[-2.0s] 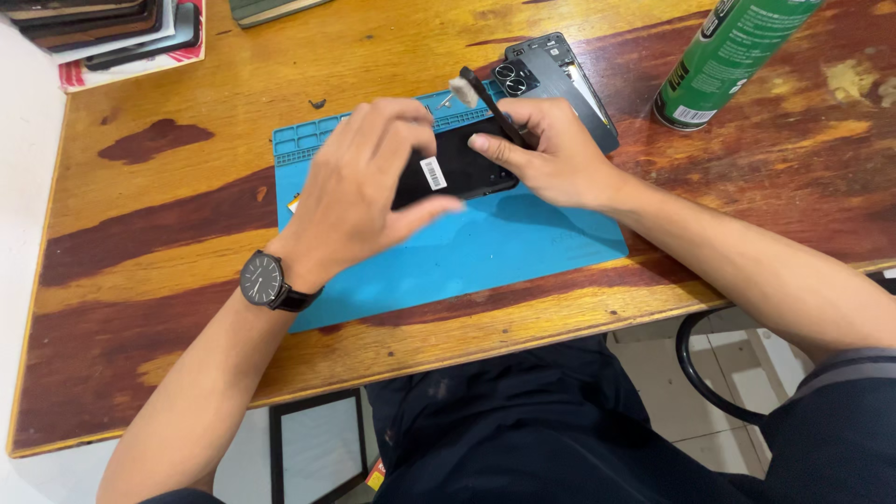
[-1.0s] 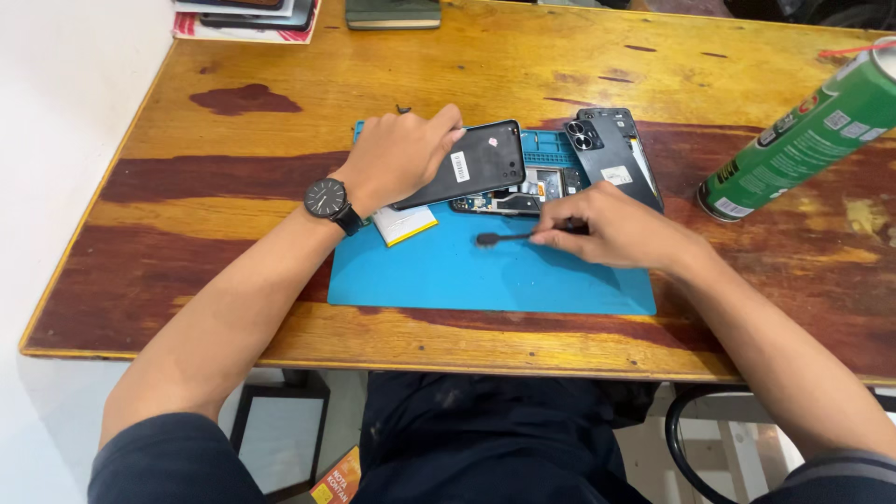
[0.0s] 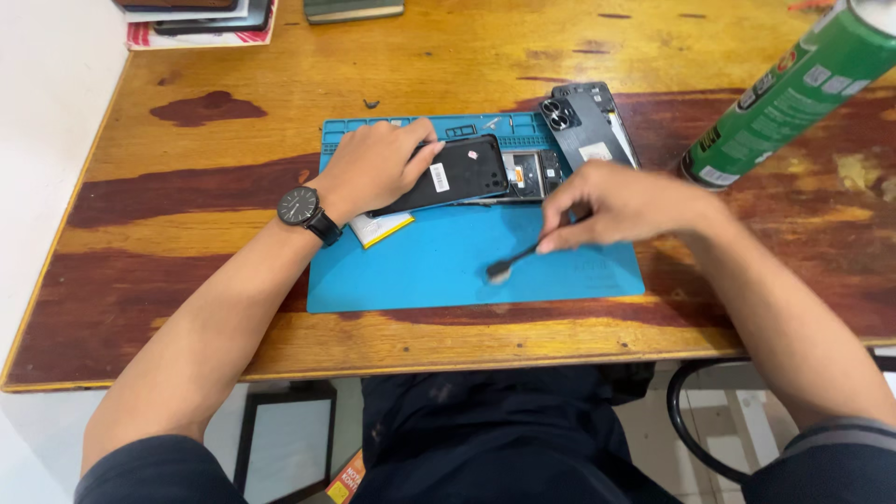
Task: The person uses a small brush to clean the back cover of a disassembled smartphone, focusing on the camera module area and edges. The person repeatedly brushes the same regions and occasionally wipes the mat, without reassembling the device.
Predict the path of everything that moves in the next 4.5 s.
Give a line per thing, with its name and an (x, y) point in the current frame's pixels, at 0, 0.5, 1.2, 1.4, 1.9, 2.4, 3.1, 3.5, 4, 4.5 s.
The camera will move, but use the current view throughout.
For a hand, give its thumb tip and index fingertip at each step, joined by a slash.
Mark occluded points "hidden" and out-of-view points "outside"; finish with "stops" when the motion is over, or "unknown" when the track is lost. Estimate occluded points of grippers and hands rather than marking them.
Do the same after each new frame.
black phone back cover with barcode sticker: (442, 176) (445, 175) (442, 176) (442, 175) (443, 175) (445, 176) (448, 174) (467, 124) (499, 154) (490, 165)
small black cleaning brush: (540, 245) (525, 255) (503, 254) (497, 218) (523, 218) (547, 221) (532, 232) (544, 152) (566, 173) (636, 106)
left hand: (438, 147)/(428, 146) (440, 147)/(430, 146) (436, 147)/(428, 145) (435, 147)/(427, 144) (437, 147)/(429, 146) (441, 147)/(430, 144) (442, 146)/(431, 145) (436, 112)/(428, 106) (477, 160)/(484, 123) (469, 158)/(478, 138)
right hand: (553, 253)/(556, 255) (525, 260)/(544, 255) (519, 264)/(481, 255) (518, 233)/(476, 214) (516, 222)/(542, 220) (536, 219)/(574, 225) (527, 235)/(575, 225) (533, 180)/(545, 127) (559, 230)/(557, 140) (643, 121)/(628, 156)

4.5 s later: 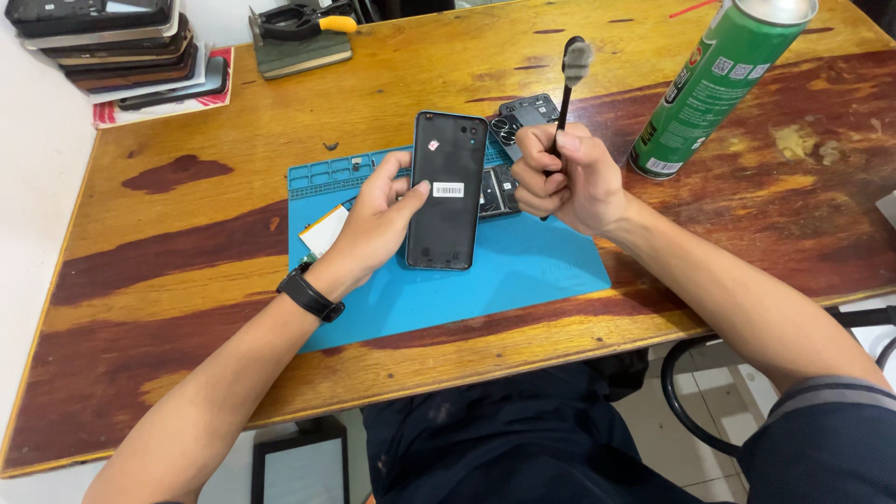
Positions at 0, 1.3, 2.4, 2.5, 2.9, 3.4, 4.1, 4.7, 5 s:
black phone back cover with barcode sticker: (447, 190) (434, 226) stops
small black cleaning brush: (561, 123) (476, 199) (474, 208) (474, 208) (488, 194) (485, 179) (492, 196) stops
left hand: (425, 187)/(432, 167) (441, 210)/(432, 190) (445, 222)/(430, 209) (444, 216)/(424, 213) (413, 174)/(420, 172) (451, 247)/(423, 194) (457, 255)/(428, 200) stops
right hand: (567, 136)/(566, 168) (473, 195)/(500, 214) (472, 201)/(504, 232) (470, 201)/(500, 232) (480, 186)/(505, 210) (494, 178)/(478, 166) (498, 206)/(473, 193) (497, 208)/(469, 197) (487, 208)/(472, 188)

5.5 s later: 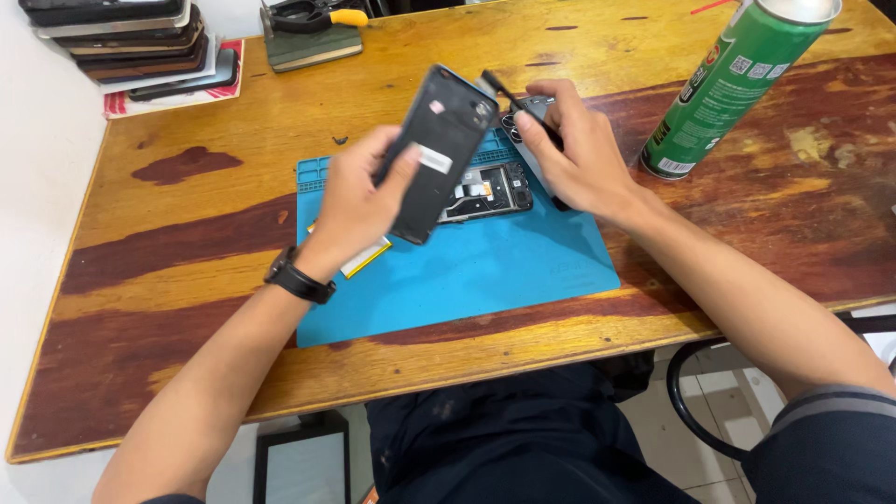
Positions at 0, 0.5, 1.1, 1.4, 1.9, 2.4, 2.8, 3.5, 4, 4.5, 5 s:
black phone back cover with barcode sticker: (434, 155) (390, 137) (384, 161) (399, 164) (417, 159) (416, 166) (412, 247) (409, 245) (408, 242) (421, 239) (468, 251)
small black cleaning brush: (529, 115) (516, 180) (504, 185) (500, 189) (506, 180) (538, 138) (521, 153) (507, 196) (495, 215) (510, 169) (517, 180)
left hand: (418, 152)/(421, 138) (372, 125)/(366, 112) (365, 114)/(366, 116) (384, 135)/(381, 118) (407, 140)/(408, 134) (405, 127)/(414, 133) (456, 222)/(445, 195) (461, 272)/(438, 208) (459, 270)/(434, 211) (449, 222)/(447, 189) (461, 211)/(458, 212)
right hand: (522, 120)/(533, 91) (501, 192)/(499, 182) (505, 203)/(506, 190) (506, 203)/(507, 188) (516, 202)/(520, 195) (536, 153)/(543, 140) (513, 152)/(533, 157) (485, 210)/(518, 195) (479, 234)/(516, 215) (496, 158)/(516, 171) (481, 197)/(476, 200)

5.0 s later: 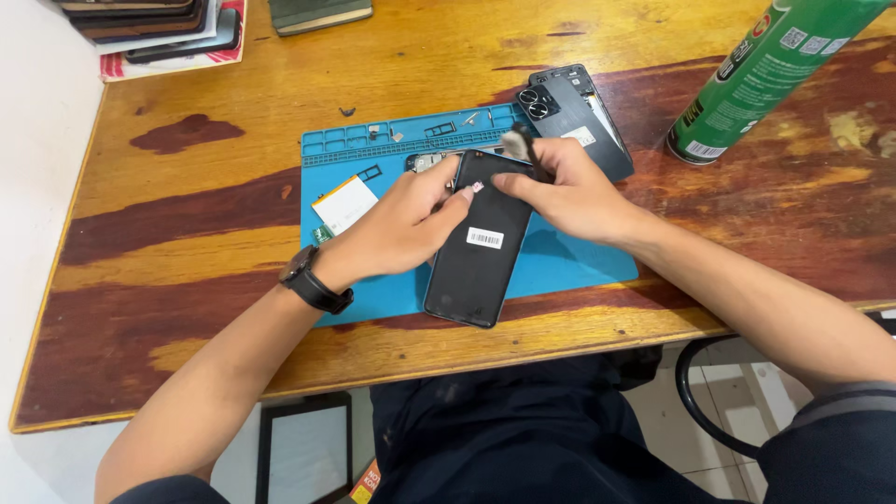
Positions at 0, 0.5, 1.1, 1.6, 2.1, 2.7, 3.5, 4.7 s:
black phone back cover with barcode sticker: (482, 239) (491, 239) (489, 240) (488, 241) (488, 242) (489, 242) (480, 240) (474, 196)
small black cleaning brush: (535, 162) (554, 169) (557, 171) (558, 171) (561, 178) (569, 177) (559, 175) (553, 160)
left hand: (475, 196)/(471, 196) (477, 199)/(471, 197) (479, 197)/(472, 193) (478, 194)/(463, 194) (480, 196)/(465, 195) (481, 198)/(468, 190) (470, 190)/(464, 187) (471, 179)/(461, 179)
right hand: (495, 181)/(490, 184) (495, 189)/(508, 191) (493, 194)/(512, 195) (493, 194)/(512, 195) (489, 197)/(522, 198) (498, 196)/(524, 195) (499, 189)/(519, 197) (499, 169)/(512, 159)

